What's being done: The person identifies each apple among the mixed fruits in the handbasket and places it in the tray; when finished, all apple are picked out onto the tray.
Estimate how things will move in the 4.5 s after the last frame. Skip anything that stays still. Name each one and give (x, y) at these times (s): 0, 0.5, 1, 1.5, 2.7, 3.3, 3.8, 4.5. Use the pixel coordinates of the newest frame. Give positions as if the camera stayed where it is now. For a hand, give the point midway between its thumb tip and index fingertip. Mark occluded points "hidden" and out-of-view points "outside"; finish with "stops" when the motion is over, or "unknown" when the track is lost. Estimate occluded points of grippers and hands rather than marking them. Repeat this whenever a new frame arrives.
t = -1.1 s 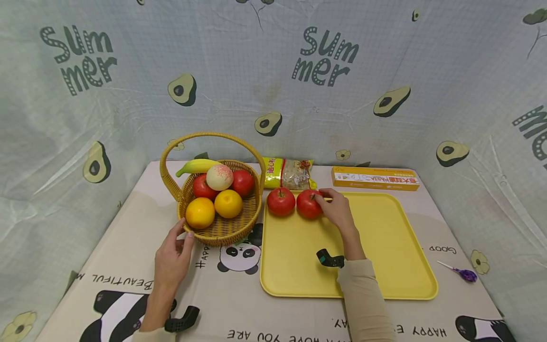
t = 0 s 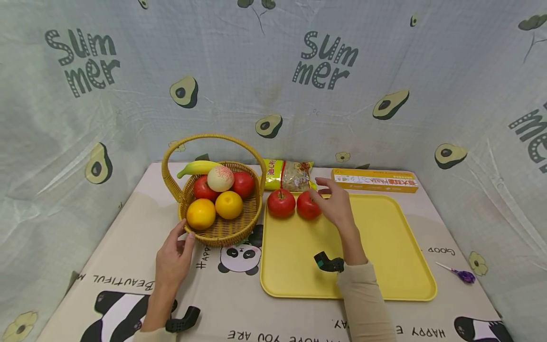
right hand: (308, 185) (293, 185) (270, 187) (246, 187) (217, 177) (214, 176) (214, 177) (213, 181)

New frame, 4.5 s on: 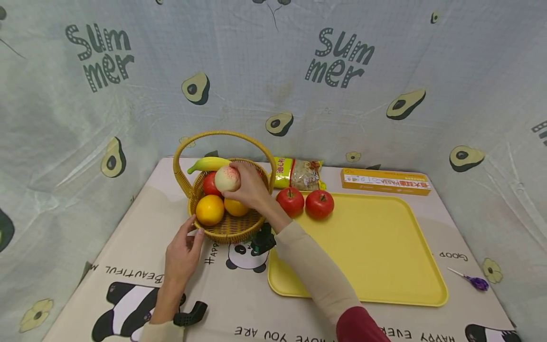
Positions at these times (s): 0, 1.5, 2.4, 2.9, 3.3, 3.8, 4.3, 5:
pale peach: (227, 180) (226, 221) stops
red apple: (251, 182) (251, 182) (251, 182) (244, 177) stops
right hand: (223, 178) (223, 215) (228, 186) (232, 172) (236, 168) (239, 171) (238, 174) (237, 176)

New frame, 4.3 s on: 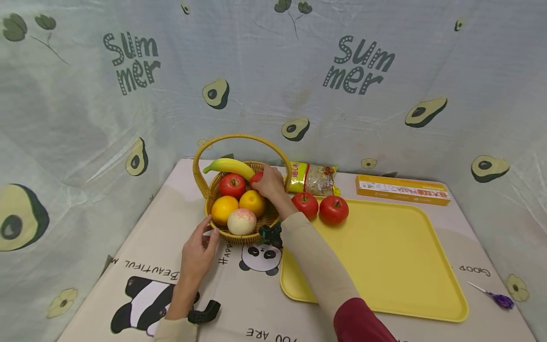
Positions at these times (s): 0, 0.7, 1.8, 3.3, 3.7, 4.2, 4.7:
red apple: (258, 180) (257, 180) (247, 174) (278, 204) (295, 209) (321, 200) (343, 196)
right hand: (254, 176) (253, 178) (241, 170) (275, 198) (292, 202) (320, 192) (345, 186)

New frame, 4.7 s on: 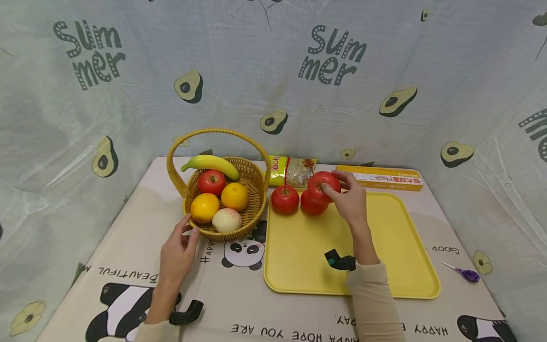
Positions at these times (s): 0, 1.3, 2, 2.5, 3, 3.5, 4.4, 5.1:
red apple: (323, 187) (344, 199) stops
right hand: (325, 178) (349, 189) (351, 191) (345, 186) (340, 180) (321, 177) (267, 175) (227, 176)

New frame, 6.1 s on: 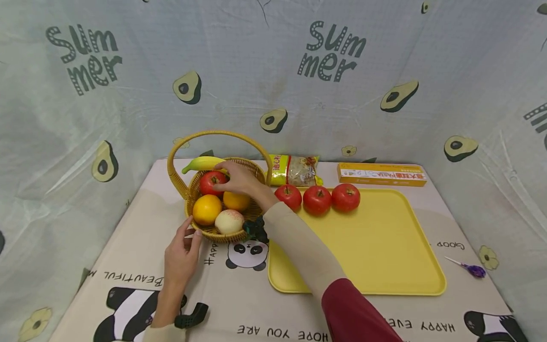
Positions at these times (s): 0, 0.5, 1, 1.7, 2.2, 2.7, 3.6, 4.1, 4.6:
red apple: (213, 184) (212, 184) (212, 184) (209, 186) (209, 186) (210, 185) (208, 182) (212, 189) (228, 195)
yellow-green banana: (209, 163) (209, 163) (209, 160) (213, 158) (216, 158) (216, 156) (226, 188) stops
right hand: (210, 178) (207, 181) (206, 183) (206, 185) (206, 186) (206, 186) (204, 181) (208, 188) (223, 193)

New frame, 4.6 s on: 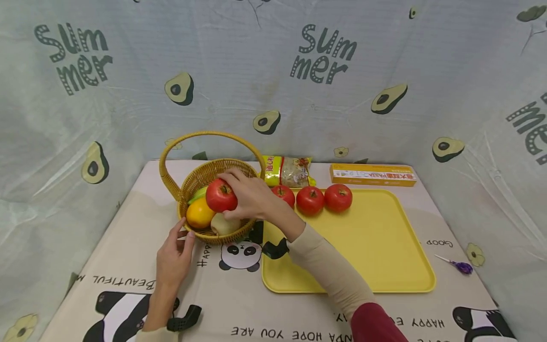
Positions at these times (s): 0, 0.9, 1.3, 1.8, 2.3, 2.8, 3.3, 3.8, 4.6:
red apple: (221, 196) (263, 207) (280, 204) (301, 195) (330, 184) (361, 183) (373, 189) (370, 196) (369, 198)
right hand: (217, 194) (259, 208) (275, 206) (296, 194) (325, 182) (357, 179) (369, 187) (367, 194) (367, 194)

